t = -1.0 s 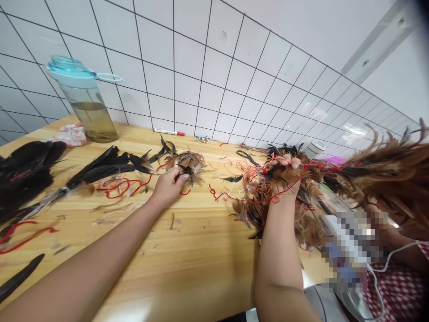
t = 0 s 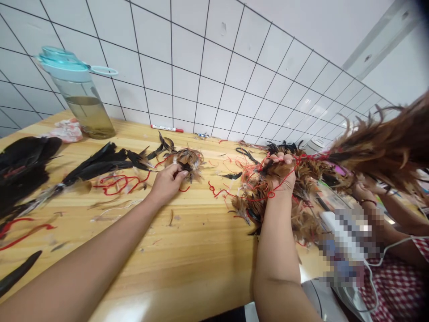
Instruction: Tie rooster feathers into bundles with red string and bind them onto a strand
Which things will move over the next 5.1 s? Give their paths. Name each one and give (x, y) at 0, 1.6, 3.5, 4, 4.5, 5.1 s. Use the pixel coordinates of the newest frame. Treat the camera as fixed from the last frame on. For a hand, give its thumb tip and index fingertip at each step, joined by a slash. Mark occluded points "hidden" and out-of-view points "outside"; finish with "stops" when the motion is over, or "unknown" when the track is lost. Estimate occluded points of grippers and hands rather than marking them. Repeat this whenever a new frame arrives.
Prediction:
brown feather strand with red string: (381, 150) (258, 154) (253, 151) (253, 155) stops
left hand: (186, 172)/(180, 178) (186, 172)/(181, 177) (183, 168)/(177, 173) (178, 165)/(174, 170) (180, 164)/(175, 169) (197, 179)/(191, 180)
right hand: (285, 154)/(287, 165) (256, 172)/(259, 172) (251, 165)/(255, 169) (267, 159)/(272, 161) (222, 165)/(221, 167) (188, 180)/(192, 186)

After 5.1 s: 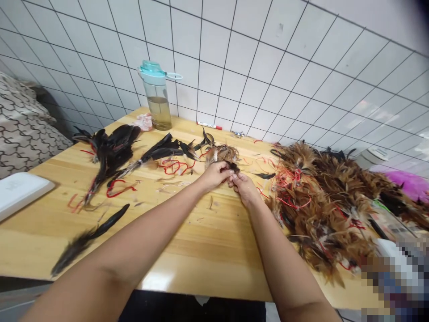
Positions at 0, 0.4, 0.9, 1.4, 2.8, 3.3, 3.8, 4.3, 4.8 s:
small bunch of dark feathers: (233, 168) (247, 162) (242, 164) (238, 164) (234, 166) (234, 165) (232, 166) (235, 164) (232, 166)
left hand: (237, 173)/(229, 174) (216, 156)/(217, 156) (219, 171)/(220, 173) (229, 166)/(224, 166) (230, 172)/(226, 170) (232, 172)/(229, 172) (233, 171)/(226, 172) (232, 173)/(226, 171) (227, 173)/(224, 172)
right hand: (228, 173)/(230, 179) (237, 168)/(242, 172) (236, 168)/(237, 172) (234, 168)/(233, 172) (229, 170)/(230, 176) (229, 170)/(231, 176) (227, 170)/(229, 176) (230, 168)/(232, 174) (226, 171)/(228, 176)

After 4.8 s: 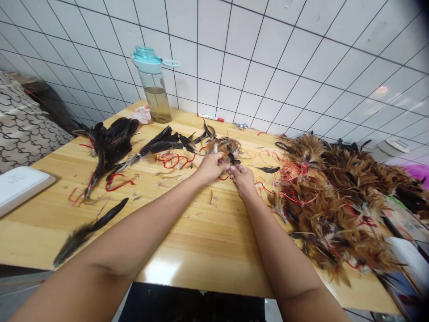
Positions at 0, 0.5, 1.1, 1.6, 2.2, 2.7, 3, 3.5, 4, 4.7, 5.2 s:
left hand: (228, 167)/(225, 166) (231, 163)/(228, 158) (233, 164)/(229, 156) (235, 164)/(228, 163) (236, 166)/(229, 165) (233, 160)/(224, 164) (232, 157)/(222, 161) (234, 163)/(226, 165) (229, 154)/(220, 158) (235, 162)/(227, 163) (231, 157)/(228, 157)
right hand: (227, 165)/(230, 170) (228, 164)/(228, 169) (227, 164)/(229, 169) (226, 165)/(227, 170) (227, 166)/(228, 171) (227, 166)/(226, 172) (228, 165)/(229, 168) (228, 166)/(232, 169) (235, 163)/(237, 163) (228, 165)/(230, 171) (233, 162)/(234, 168)

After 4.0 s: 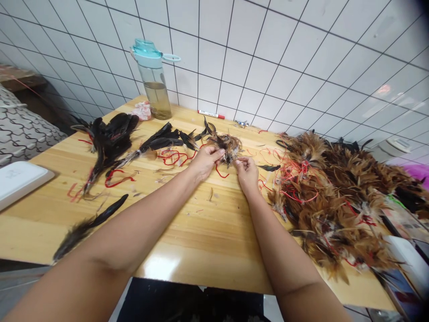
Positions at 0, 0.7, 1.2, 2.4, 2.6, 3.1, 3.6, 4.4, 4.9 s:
small bunch of dark feathers: (229, 153) (232, 154) (240, 154) (241, 152) (238, 154) (242, 153) (242, 153) (253, 149) (248, 151)
left hand: (230, 151)/(221, 155) (235, 160)/(228, 161) (232, 155)/(229, 155) (231, 158)/(226, 157) (234, 161)/(227, 161) (227, 156)/(226, 155) (230, 164)/(233, 164) (233, 157)/(239, 156) (230, 152)/(229, 152)
right hand: (236, 160)/(237, 160) (229, 162)/(231, 169) (233, 160)/(235, 166) (238, 157)/(236, 164) (234, 159)/(234, 165) (236, 158)/(236, 164) (236, 157)/(236, 164) (248, 153)/(246, 161) (245, 155)/(240, 162)

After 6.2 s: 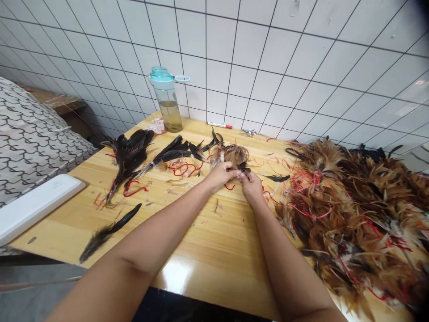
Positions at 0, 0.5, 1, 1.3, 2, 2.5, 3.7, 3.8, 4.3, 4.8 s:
left hand: (245, 174)/(239, 173) (243, 172)/(235, 172) (231, 156)/(231, 157) (189, 154)/(194, 154) (193, 146)/(194, 145) (206, 162)/(205, 162) (230, 162)/(223, 161) (235, 166)/(229, 165) (237, 175)/(235, 173) unknown

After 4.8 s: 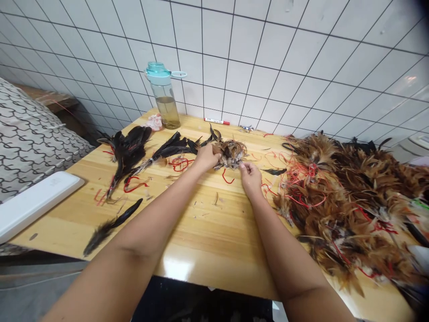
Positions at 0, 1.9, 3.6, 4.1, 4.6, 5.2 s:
brown feather strand with red string: (316, 149) (333, 133) hidden hidden (293, 146) (293, 146)
thick brown feather strand with black tip: (361, 174) (361, 174) (364, 179) (363, 177) outside outside
right hand: (241, 165)/(238, 166) (321, 157)/(323, 167) (392, 226)/(393, 230) (386, 217)/(382, 220) outside outside

